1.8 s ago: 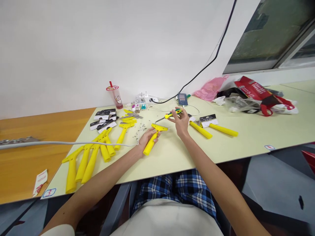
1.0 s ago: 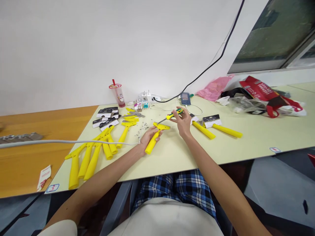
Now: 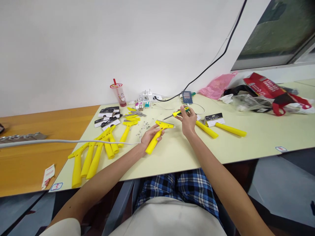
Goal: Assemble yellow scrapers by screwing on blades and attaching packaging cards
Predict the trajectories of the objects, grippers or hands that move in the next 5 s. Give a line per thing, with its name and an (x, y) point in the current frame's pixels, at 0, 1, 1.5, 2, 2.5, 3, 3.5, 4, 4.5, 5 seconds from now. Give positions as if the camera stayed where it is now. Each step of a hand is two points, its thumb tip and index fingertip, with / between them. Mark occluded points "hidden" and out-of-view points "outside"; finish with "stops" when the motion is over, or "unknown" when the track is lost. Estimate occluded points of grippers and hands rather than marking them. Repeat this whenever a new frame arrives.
left hand: (161, 130)/(160, 124) (162, 130)/(161, 124) (162, 131)/(161, 125) (162, 131)/(161, 125) (162, 131)/(160, 125) (163, 132)/(161, 126) (164, 125)/(160, 128) stops
right hand: (181, 105)/(182, 107) (178, 107)/(180, 104) (177, 107)/(179, 108) (178, 107)/(180, 106) (179, 106)/(181, 105) (177, 107)/(180, 105) (176, 107)/(177, 108) (174, 108)/(175, 108) (179, 107)/(181, 103) (178, 108)/(181, 102)

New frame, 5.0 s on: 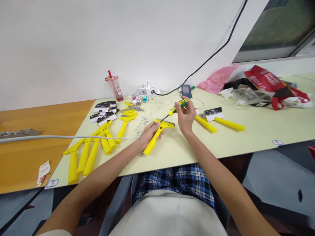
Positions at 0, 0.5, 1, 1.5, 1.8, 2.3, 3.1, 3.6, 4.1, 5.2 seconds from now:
green and yellow screwdriver: (174, 110) (173, 113) (163, 107) (166, 109) (167, 108) (165, 108) (166, 108) stops
right hand: (177, 104)/(180, 98) (173, 108)/(178, 98) (160, 107)/(161, 92) (166, 109)/(168, 94) (165, 108)/(171, 93) (165, 110)/(168, 96) (163, 109)/(169, 94) (163, 109)/(169, 95) (165, 109)/(170, 95) (166, 109)/(172, 94)

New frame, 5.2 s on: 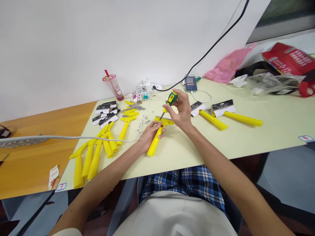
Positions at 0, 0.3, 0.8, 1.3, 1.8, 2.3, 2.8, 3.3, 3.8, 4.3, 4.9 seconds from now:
yellow scraper: (157, 136) (157, 136) (157, 135) (157, 136) (158, 135) (152, 129) (149, 128) (149, 128) (156, 135) stops
green and yellow screwdriver: (168, 104) (168, 102) (167, 103) (169, 104) (167, 104) (180, 109) (176, 113) (180, 110) (179, 103) (175, 105) (174, 106)
left hand: (164, 123)/(158, 124) (163, 122)/(159, 124) (163, 122)/(159, 124) (163, 121)/(158, 123) (163, 121)/(158, 124) (155, 114)/(151, 116) (152, 115)/(149, 114) (152, 114)/(148, 116) (163, 121)/(158, 123) stops
right hand: (166, 107)/(172, 88) (169, 105)/(173, 87) (168, 107)/(171, 88) (167, 106)/(174, 90) (163, 109)/(169, 94) (170, 107)/(168, 105) (166, 112)/(163, 110) (172, 100)/(169, 102) (178, 95)/(185, 96) (174, 100)/(181, 99) (173, 101)/(181, 100)

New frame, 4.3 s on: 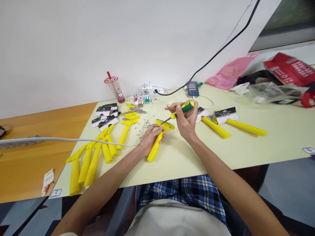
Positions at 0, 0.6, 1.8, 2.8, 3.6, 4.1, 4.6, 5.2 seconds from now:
green and yellow screwdriver: (179, 112) (178, 113) (180, 113) (173, 114) (171, 113) (171, 113) (172, 113) (168, 115)
right hand: (178, 107)/(185, 106) (177, 108)/(185, 107) (182, 104)/(188, 107) (175, 112)/(180, 98) (173, 116)/(181, 98) (173, 115)/(179, 98) (174, 116)/(180, 99) (167, 120)/(172, 103)

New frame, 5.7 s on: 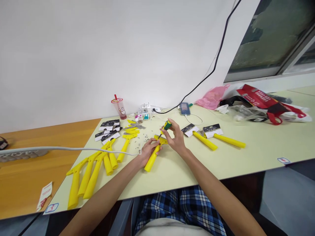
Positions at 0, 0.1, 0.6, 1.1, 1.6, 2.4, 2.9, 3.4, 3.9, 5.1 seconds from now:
yellow scraper: (155, 154) (155, 154) (154, 155) (155, 154) (155, 154) (155, 154) (155, 153) (155, 153) (155, 153) (139, 140)
left hand: (162, 140)/(156, 141) (163, 141)/(156, 141) (162, 141)/(156, 142) (163, 140)/(157, 142) (162, 140)/(156, 141) (162, 141)/(156, 142) (162, 140)/(156, 141) (162, 140)/(156, 141) (161, 140)/(156, 141) (139, 127)/(135, 130)
right hand: (163, 131)/(167, 119) (163, 131)/(169, 119) (164, 131)/(170, 118) (163, 132)/(166, 119) (162, 132)/(168, 119) (163, 132)/(169, 118) (165, 130)/(169, 117) (164, 131)/(168, 118) (161, 133)/(167, 119) (162, 123)/(170, 120)

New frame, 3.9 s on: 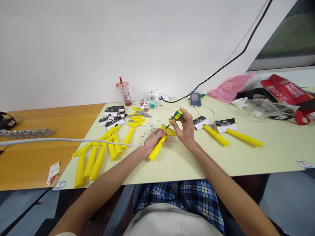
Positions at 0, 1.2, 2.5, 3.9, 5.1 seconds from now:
yellow scraper: (160, 144) (145, 129) (150, 133) (152, 134) (156, 139)
left hand: (169, 131)/(163, 131) (146, 115)/(141, 118) (154, 121)/(149, 123) (156, 122)/(150, 124) (161, 126)/(155, 128)
right hand: (170, 124)/(179, 108) (171, 112)/(180, 110) (174, 112)/(185, 108) (172, 116)/(183, 108) (173, 118)/(180, 101)

